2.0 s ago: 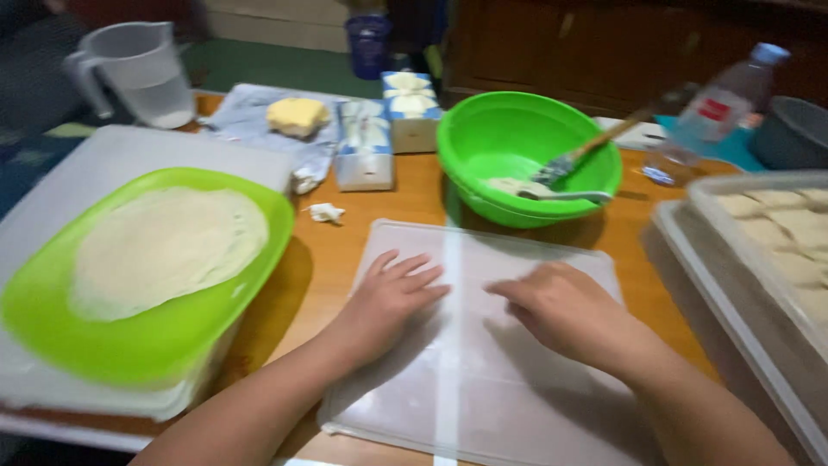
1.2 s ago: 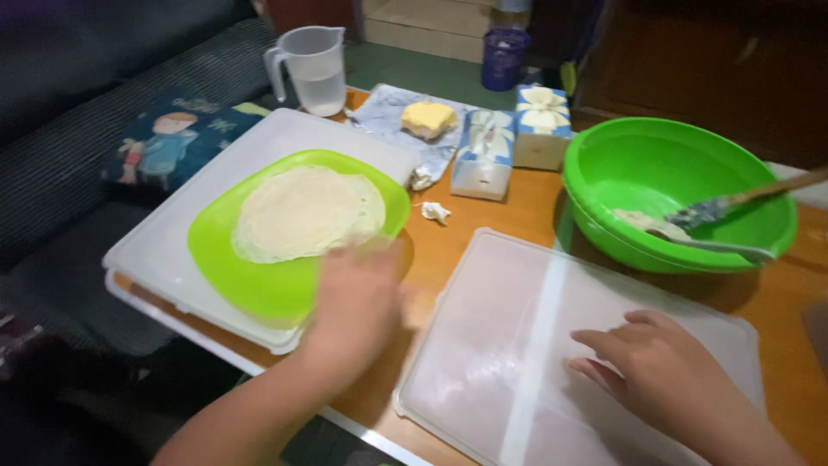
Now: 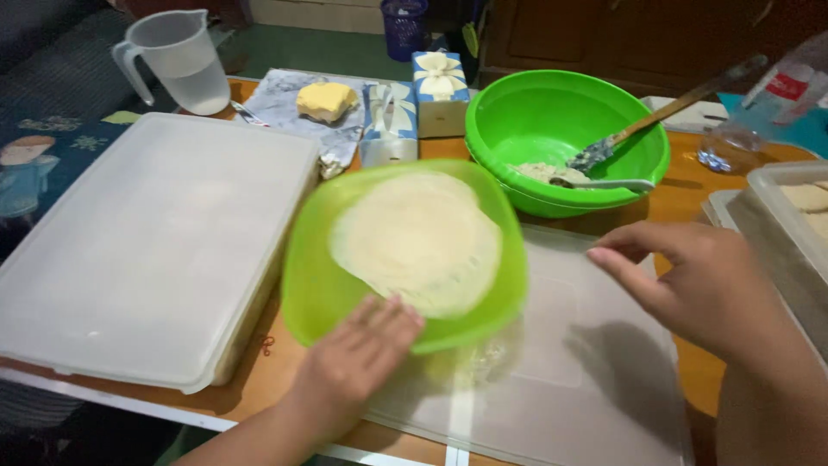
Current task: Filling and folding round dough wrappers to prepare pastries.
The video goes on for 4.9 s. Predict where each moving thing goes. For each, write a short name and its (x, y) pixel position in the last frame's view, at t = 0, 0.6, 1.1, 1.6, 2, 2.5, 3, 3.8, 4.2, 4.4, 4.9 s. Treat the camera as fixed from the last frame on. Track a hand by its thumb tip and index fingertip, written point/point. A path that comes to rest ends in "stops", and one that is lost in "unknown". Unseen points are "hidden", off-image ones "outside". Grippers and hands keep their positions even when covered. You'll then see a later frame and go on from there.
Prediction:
lime green square plate with a stack of wrappers: (405, 256) (451, 333) stops
left hand: (383, 349)/(411, 312) (416, 428)/(445, 397) (425, 300)/(444, 268) (466, 253)/(475, 245) (476, 259)/(478, 253) (483, 256)/(481, 249) (483, 254)/(483, 248) (469, 248)/(476, 241) (434, 226)/(458, 229) (438, 231)/(459, 231) (470, 260)/(482, 249)
right hand: (589, 260)/(610, 248) (560, 323)/(533, 298) (528, 277)/(529, 270) (504, 273)/(504, 265) (504, 272)/(506, 265) (507, 269)/(507, 262) (498, 269)/(497, 258) (499, 277)/(491, 264) (497, 268)/(495, 259) (491, 265)/(495, 260) (490, 264)/(494, 262)

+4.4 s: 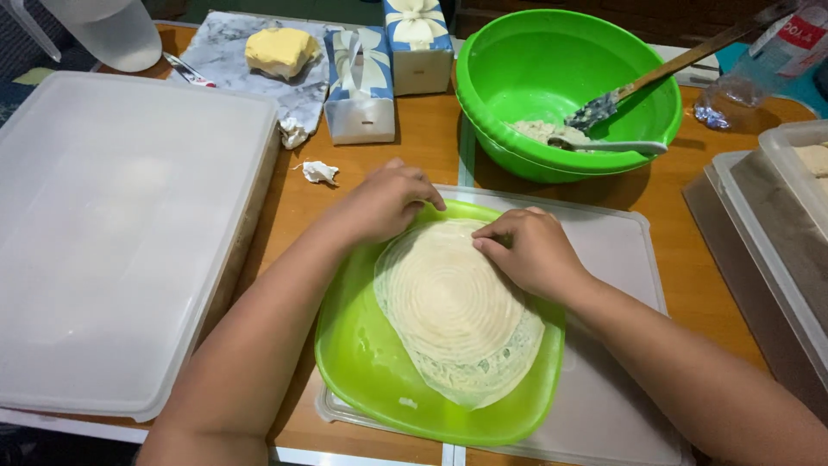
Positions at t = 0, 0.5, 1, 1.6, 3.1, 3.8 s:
left hand: (416, 208)/(439, 208) (453, 240)/(465, 227) (466, 252)/(465, 243) (465, 248)/(472, 234) (464, 255)/(466, 235) (462, 261)/(467, 241)
right hand: (476, 245)/(479, 239) (475, 244)/(479, 241) (493, 244)/(491, 231) (481, 250)/(482, 243) (487, 251)/(486, 245) (493, 264)/(500, 260)

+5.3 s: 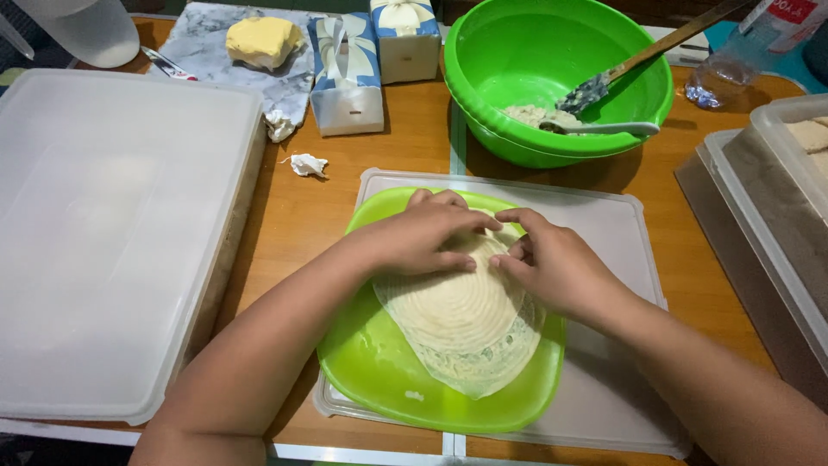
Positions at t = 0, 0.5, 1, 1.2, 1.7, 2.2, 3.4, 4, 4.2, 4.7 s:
single round dough wrapper: (453, 287) (454, 288) (453, 295) (465, 287) (457, 282) (443, 282) (399, 273) (378, 264) (380, 261) (388, 254)
left hand: (474, 270)/(496, 235) (474, 259)/(482, 248) (472, 275)/(512, 231) (469, 260)/(455, 216) (474, 309)/(446, 306) (443, 289)/(432, 284) (403, 275)/(404, 259) (368, 256)/(377, 242) (371, 248)/(379, 234) (390, 233)/(399, 221)
right hand: (495, 264)/(503, 220) (494, 288)/(520, 290) (489, 279)/(501, 267) (484, 267)/(494, 248) (467, 257)/(466, 260) (452, 230)/(459, 251) (381, 200)/(396, 224) (350, 191)/(370, 216) (364, 189)/(381, 212) (415, 255)/(393, 176)

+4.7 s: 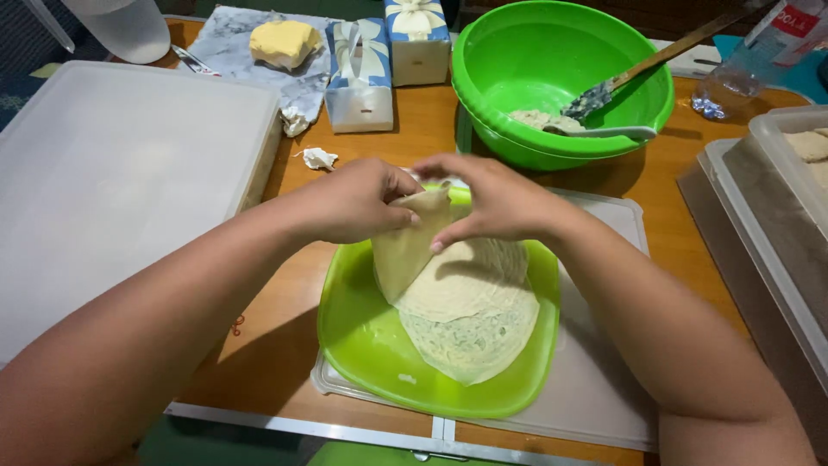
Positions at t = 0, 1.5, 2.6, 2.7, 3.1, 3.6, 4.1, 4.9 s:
lime green square plate with a stack of wrappers: (439, 302) (439, 302) (439, 302) (439, 302) (439, 302) (439, 302) (439, 302) (458, 297)
single round dough wrapper: (408, 246) (409, 214) (443, 156) (447, 154) (520, 133) (692, 327) (635, 320) (643, 306)
left hand: (411, 226)/(419, 215) (383, 216)/(388, 206) (417, 138)/(418, 112) (421, 130)/(426, 101) (492, 112)/(510, 76) (655, 295)/(669, 276) (603, 269)/(614, 257) (356, 285)/(324, 300)
right hand: (434, 248)/(416, 171) (434, 190)/(436, 190) (471, 147)/(466, 151) (477, 146)/(473, 147) (557, 140)/(553, 135) (733, 347)/(711, 330) (663, 289)/(658, 290) (571, 352)/(581, 351)

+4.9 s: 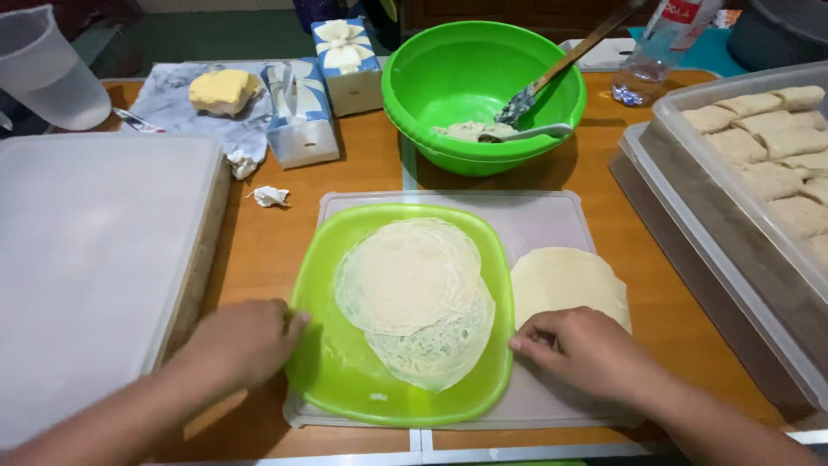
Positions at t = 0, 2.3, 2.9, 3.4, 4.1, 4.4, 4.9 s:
lime green square plate with a stack of wrappers: (402, 313) (107, 291) stops
single round dough wrapper: (569, 295) (565, 316) (568, 315) (568, 325) (583, 317) (594, 321) (448, 249)
right hand: (511, 349)/(524, 347) (589, 276)/(609, 266) (595, 283)/(620, 256) (590, 299)/(591, 294) (625, 306)/(623, 293) (636, 318)/(635, 304) (491, 270)/(489, 249)

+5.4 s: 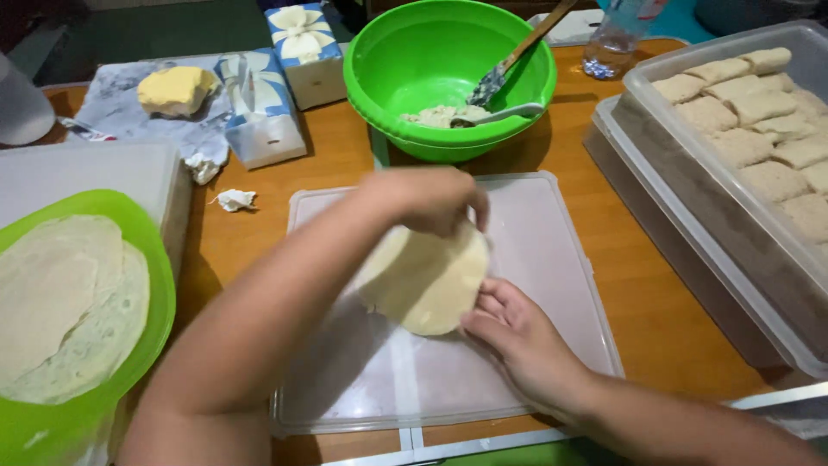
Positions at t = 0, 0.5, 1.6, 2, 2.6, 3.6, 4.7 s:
left hand: (450, 235)/(477, 229) (395, 213)/(393, 206) (392, 244)/(387, 212) (397, 252)/(394, 234) (391, 240)/(394, 221) (406, 253)/(399, 238) (409, 250)/(418, 238)
right hand: (464, 315)/(453, 286) (511, 318)/(500, 287) (419, 234)/(425, 228) (425, 234)/(418, 220) (424, 255)/(428, 244) (435, 256)/(433, 228) (454, 266)/(454, 256)

